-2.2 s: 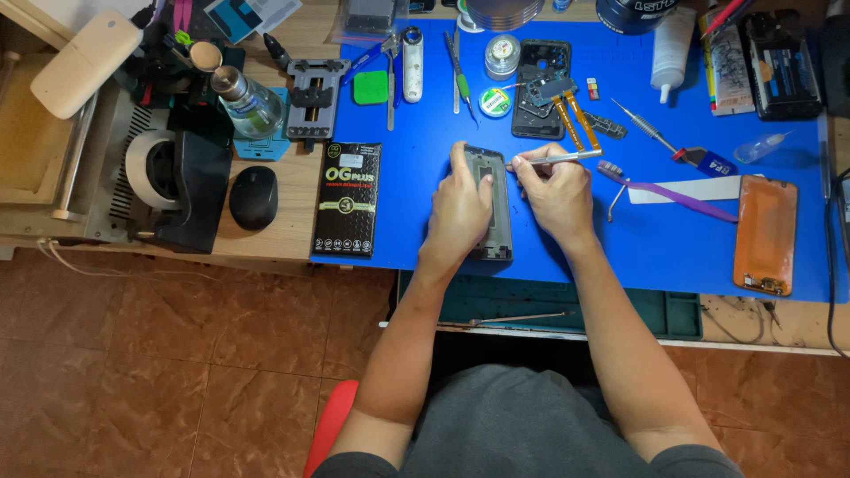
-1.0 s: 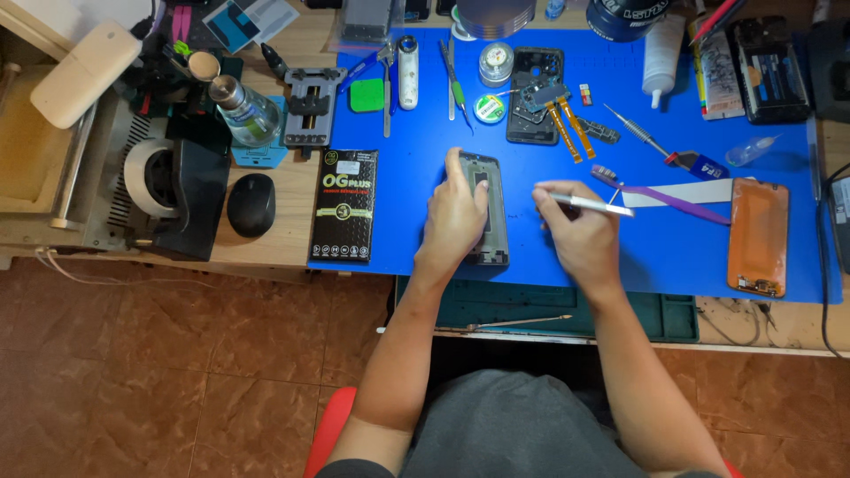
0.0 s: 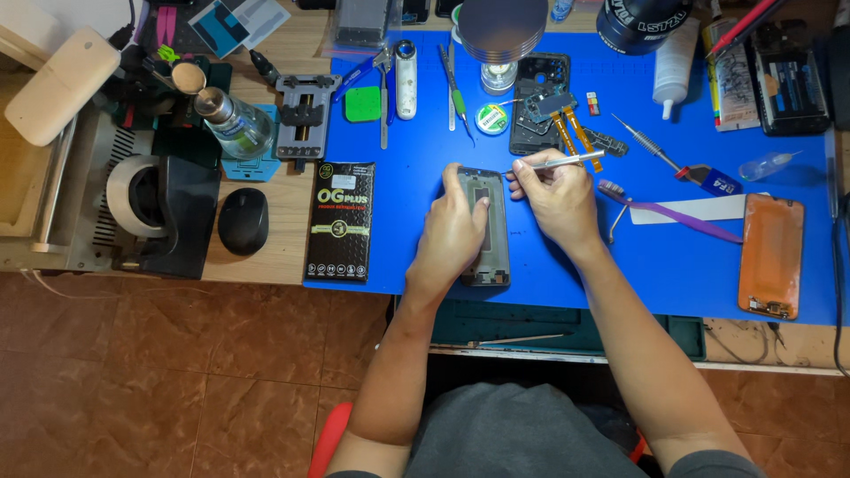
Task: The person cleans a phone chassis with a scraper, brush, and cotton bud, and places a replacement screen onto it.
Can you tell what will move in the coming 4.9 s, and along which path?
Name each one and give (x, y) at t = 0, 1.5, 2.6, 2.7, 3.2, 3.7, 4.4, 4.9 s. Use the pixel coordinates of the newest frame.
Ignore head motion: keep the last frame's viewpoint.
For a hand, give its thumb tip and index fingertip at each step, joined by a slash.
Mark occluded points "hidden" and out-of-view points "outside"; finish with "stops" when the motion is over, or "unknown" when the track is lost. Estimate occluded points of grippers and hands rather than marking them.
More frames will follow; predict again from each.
silver metal scraper knife: (555, 162) (570, 186) (554, 167) (554, 168) (556, 166) (559, 183) (563, 214) (565, 232)
right hand: (518, 161)/(515, 166) (531, 179)/(526, 177) (518, 164)/(513, 162) (516, 164)/(513, 162) (518, 168)/(515, 170) (522, 185)/(517, 190) (524, 215)/(519, 218) (525, 231)/(522, 232)

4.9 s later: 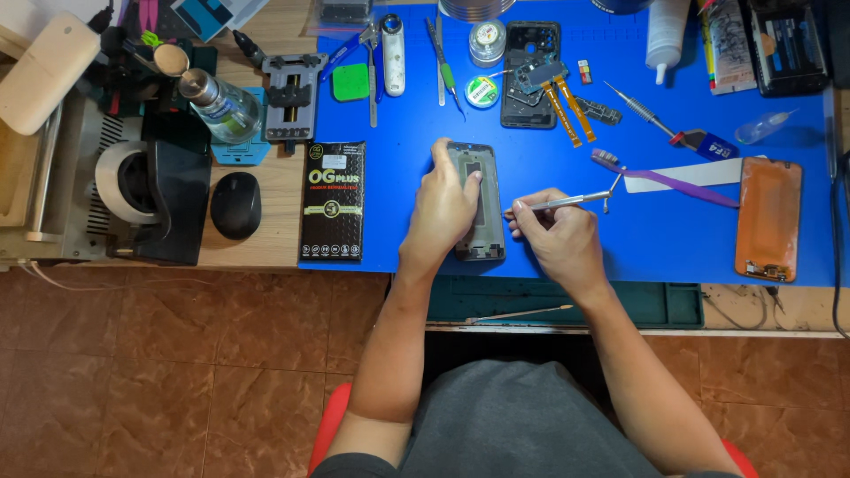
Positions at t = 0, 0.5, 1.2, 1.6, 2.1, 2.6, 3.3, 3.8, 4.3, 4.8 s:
gray phone chassis: (475, 202) (473, 201) (460, 200) (459, 200) (460, 199) (462, 199) (461, 199) (459, 199) stops
silver metal scraper knife: (558, 203) (601, 231) (560, 214) (526, 223) hidden hidden hidden hidden hidden hidden
left hand: (477, 175)/(449, 144) (476, 174)/(443, 143) (461, 180)/(414, 143) (456, 180)/(425, 149) stops
right hand: (517, 203)/(515, 205) (542, 216)/(543, 210) (559, 234)/(552, 205) (531, 246)/(515, 228) (533, 249)/(515, 230) (531, 244)/(510, 223) (522, 237)/(504, 214) (506, 214)/(491, 198) (500, 212)/(486, 194) (492, 204)/(477, 185)

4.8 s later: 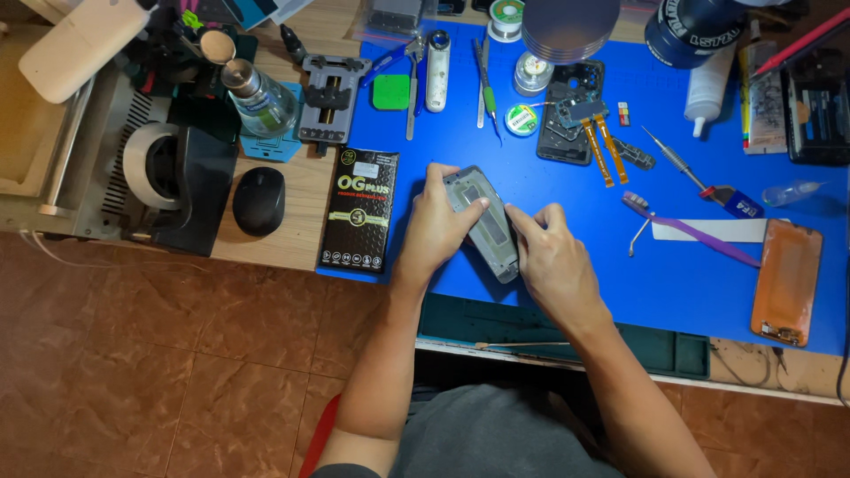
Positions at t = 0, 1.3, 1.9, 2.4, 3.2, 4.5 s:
gray phone chassis: (483, 223) (507, 242) (506, 239) (490, 226) (503, 250) (504, 266)
purple toothbrush: (691, 231) (691, 231) (691, 231) (691, 231) (561, 228) (609, 210)
left hand: (484, 202)/(456, 173) (506, 220)/(491, 175) (507, 216)/(493, 168) (494, 209)/(465, 163) (512, 218)/(496, 175) (515, 230)/(508, 187)
right hand: (521, 234)/(508, 213) (512, 220)/(525, 203) (567, 207)/(570, 217) (630, 187)/(634, 196) (566, 241)/(564, 240) (607, 211)/(605, 215)

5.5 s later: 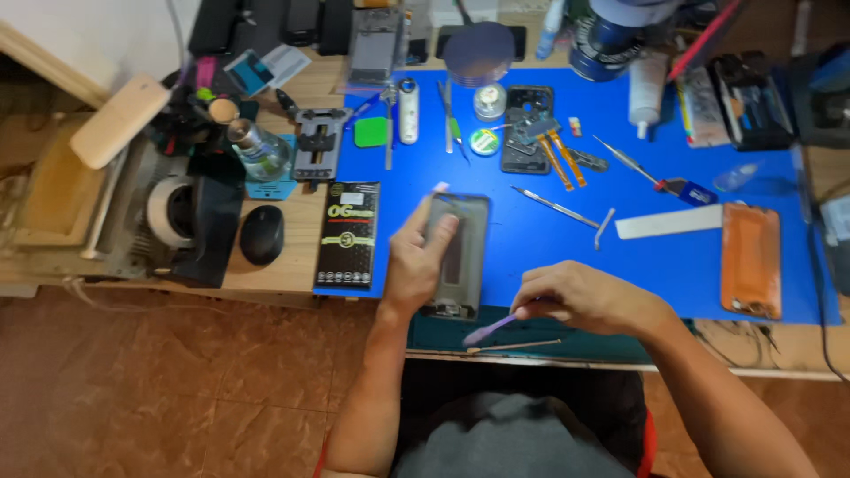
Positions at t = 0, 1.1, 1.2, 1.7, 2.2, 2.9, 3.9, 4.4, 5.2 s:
gray phone chassis: (457, 256) (387, 223) (395, 220) (379, 213) (385, 216) (399, 216) (429, 219) (434, 222) (455, 229)
purple toothbrush: (518, 316) (534, 246) (544, 207) (560, 284) (542, 241) (501, 279) (536, 259) (553, 250) (543, 261)
left hand: (458, 219)/(448, 187) (372, 185)/(360, 168) (381, 190)/(372, 174) (341, 185)/(355, 175) (327, 192)/(377, 170) (334, 203)/(389, 180) (370, 190)/(425, 183) (375, 193)/(426, 180) (404, 193)/(452, 187)
right hand: (517, 317)/(522, 317) (537, 247)/(539, 245) (541, 209)/(540, 209) (561, 290)/(556, 285) (540, 243)/(539, 237) (497, 275)/(489, 270) (526, 261)/(521, 260) (545, 253)/(548, 256) (532, 263)/(538, 266)

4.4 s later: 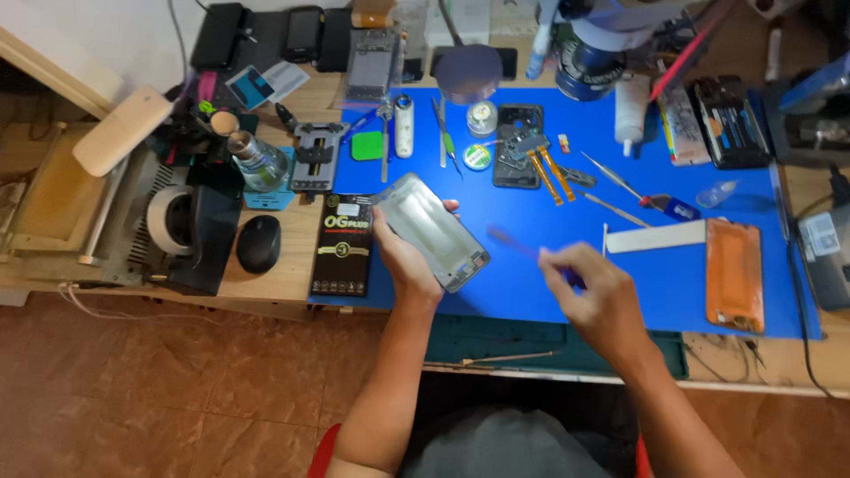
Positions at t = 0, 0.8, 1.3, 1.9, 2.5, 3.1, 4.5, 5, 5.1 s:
gray phone chassis: (430, 232) (451, 239) (473, 251) (467, 249) (469, 257) (479, 269) (423, 223) (471, 224) (489, 232)
purple toothbrush: (545, 259) (534, 269) (562, 221) (508, 251) (561, 205) (523, 255) (492, 286) (563, 238) (584, 221)
left hand: (373, 203)/(423, 192) (402, 204)/(449, 199) (428, 207)/(480, 210) (425, 219)/(473, 212) (422, 216)/(475, 218) (455, 215)/(508, 235) (359, 231)/(402, 175) (377, 235)/(420, 187) (388, 227)/(446, 201)
right hand: (538, 263)/(541, 266) (526, 273)/(531, 275) (557, 221)/(560, 221) (494, 248)/(502, 253) (528, 217)/(546, 211) (512, 254)/(518, 260) (494, 287)/(497, 289) (527, 236)/(529, 231) (548, 225)/(545, 218)

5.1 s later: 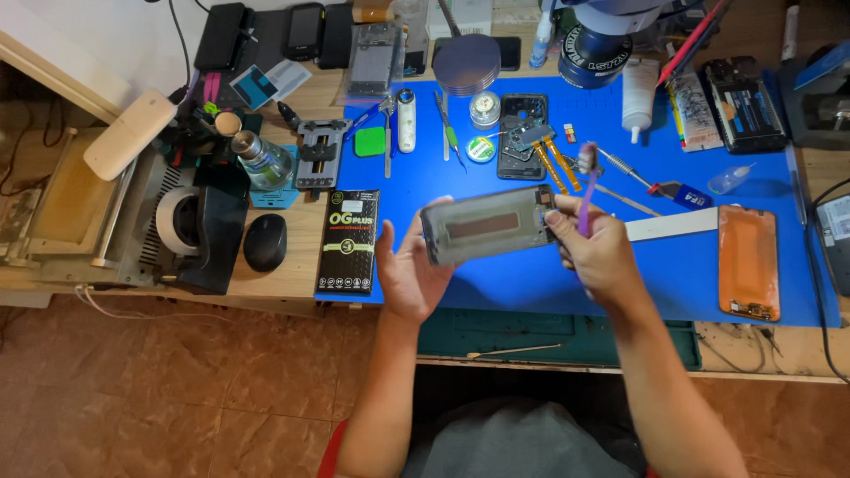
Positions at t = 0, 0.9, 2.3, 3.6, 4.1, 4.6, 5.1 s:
gray phone chassis: (489, 224) (458, 222) (463, 236) (436, 223) (435, 222) (434, 219) (441, 236)
purple toothbrush: (586, 210) (550, 244) (554, 232) (593, 220) (629, 213) stops
white cotton bud: (609, 232) (609, 232) (609, 232) hidden (580, 236) (569, 240) hidden
left hand: (387, 223)/(445, 195) (451, 225)/(446, 222) (456, 237)/(450, 235) (423, 223)/(419, 217) (425, 223)/(420, 215) (411, 227)/(412, 218) (386, 225)/(419, 208)
right hand: (548, 215)/(546, 209) (547, 249)/(541, 247) (545, 231)/(549, 227) (592, 223)/(592, 212) (594, 224)/(608, 222) (580, 235)/(588, 240) (482, 268)/(481, 205)

